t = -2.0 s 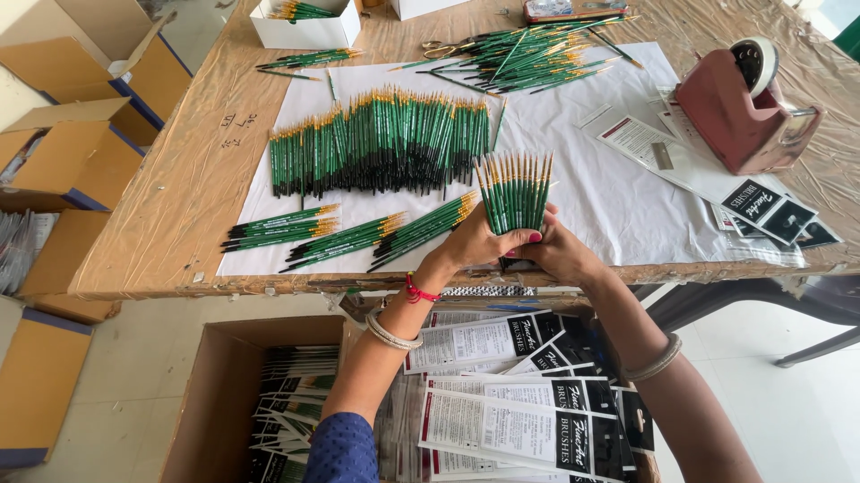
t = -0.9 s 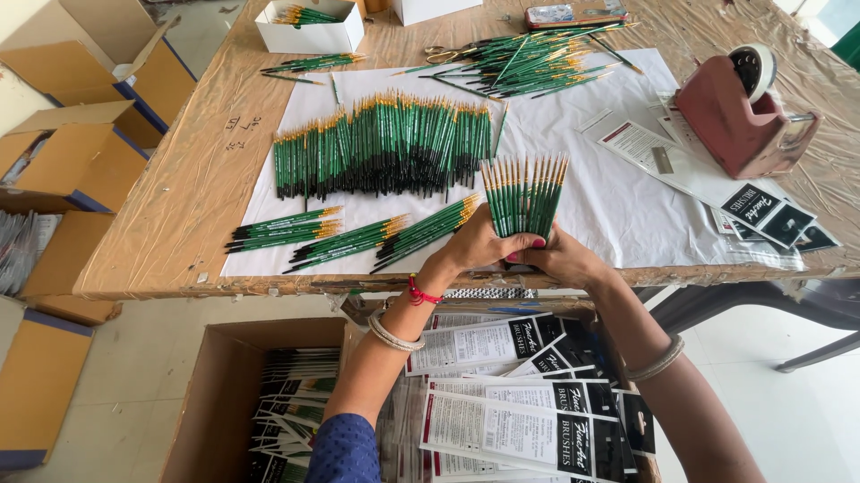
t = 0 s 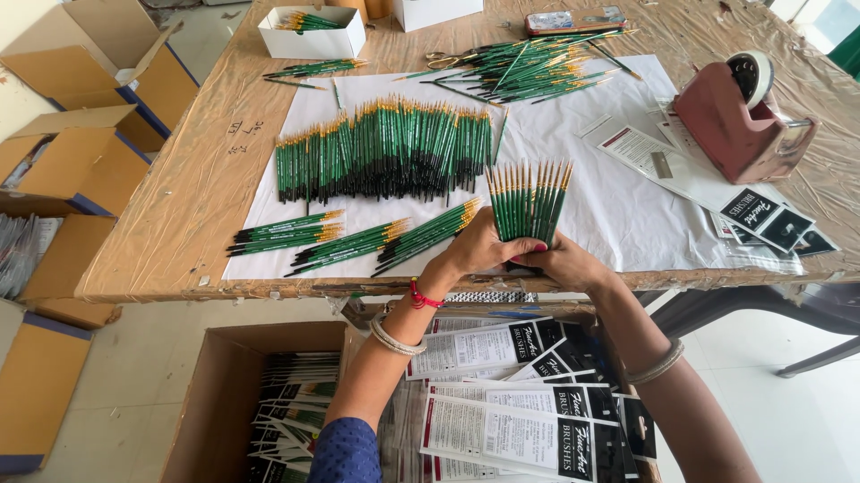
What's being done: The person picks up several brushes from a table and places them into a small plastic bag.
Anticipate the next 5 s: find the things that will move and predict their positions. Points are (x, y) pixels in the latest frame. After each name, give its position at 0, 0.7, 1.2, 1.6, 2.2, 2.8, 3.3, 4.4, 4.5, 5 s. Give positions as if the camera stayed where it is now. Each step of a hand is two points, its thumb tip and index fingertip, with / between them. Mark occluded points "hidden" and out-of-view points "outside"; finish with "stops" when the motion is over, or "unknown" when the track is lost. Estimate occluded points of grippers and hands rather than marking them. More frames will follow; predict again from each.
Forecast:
bunch of green paintbrushes: (527, 211) (523, 212) (521, 209) (520, 210) (521, 210) (519, 210) (519, 210) (538, 217) (538, 211) (610, 197)
left hand: (542, 249)/(539, 238) (543, 244)/(548, 228) (541, 242)/(552, 225) (538, 240)/(552, 226) (536, 239)/(553, 224) (538, 236)/(554, 223) (535, 233)/(553, 218) (525, 205)/(530, 198) (526, 201)/(529, 192) (452, 140)/(449, 141)
right hand: (517, 256)/(508, 244) (512, 259)/(505, 247) (512, 256)/(506, 245) (514, 255)/(507, 254) (514, 255)/(508, 255) (511, 254)/(507, 247) (511, 251)/(506, 241) (513, 253)/(494, 248) (514, 248)/(494, 244) (568, 211)/(563, 218)

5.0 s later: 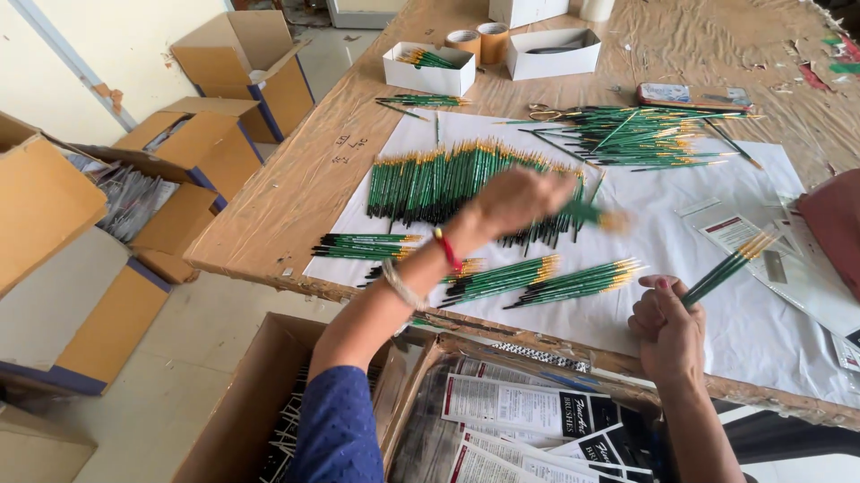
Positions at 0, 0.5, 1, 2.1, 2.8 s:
bunch of green paintbrushes: (715, 278) (652, 265) (626, 266) (627, 275) (644, 271)
left hand: (559, 185)/(555, 185) (638, 227)/(655, 241) (632, 266)/(645, 250) (648, 296)/(655, 289) (667, 306)/(651, 253)
right hand: (662, 281)/(656, 287) (637, 280)/(616, 273) (603, 292)/(594, 296) (607, 306)/(602, 300) (607, 307)/(602, 294)

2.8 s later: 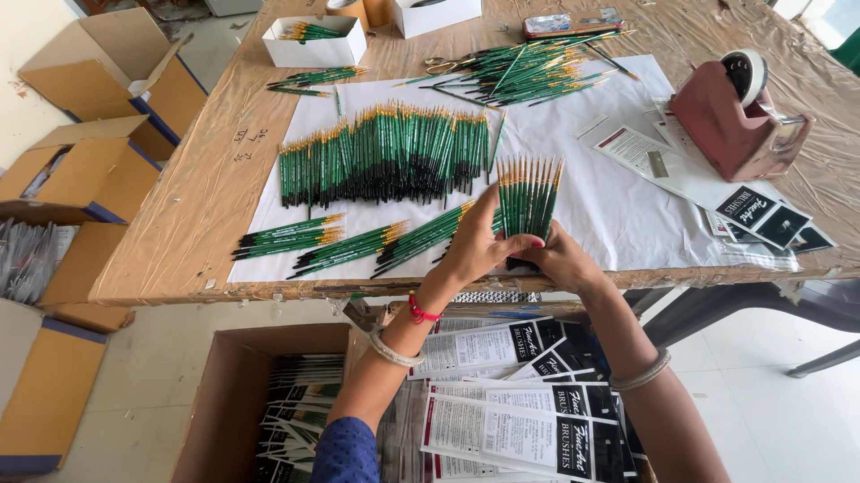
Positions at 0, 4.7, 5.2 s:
bunch of green paintbrushes: (527, 208) (587, 224) (585, 223)
right hand: (512, 249)/(505, 238) (553, 252)/(542, 257) (552, 254)/(542, 251)

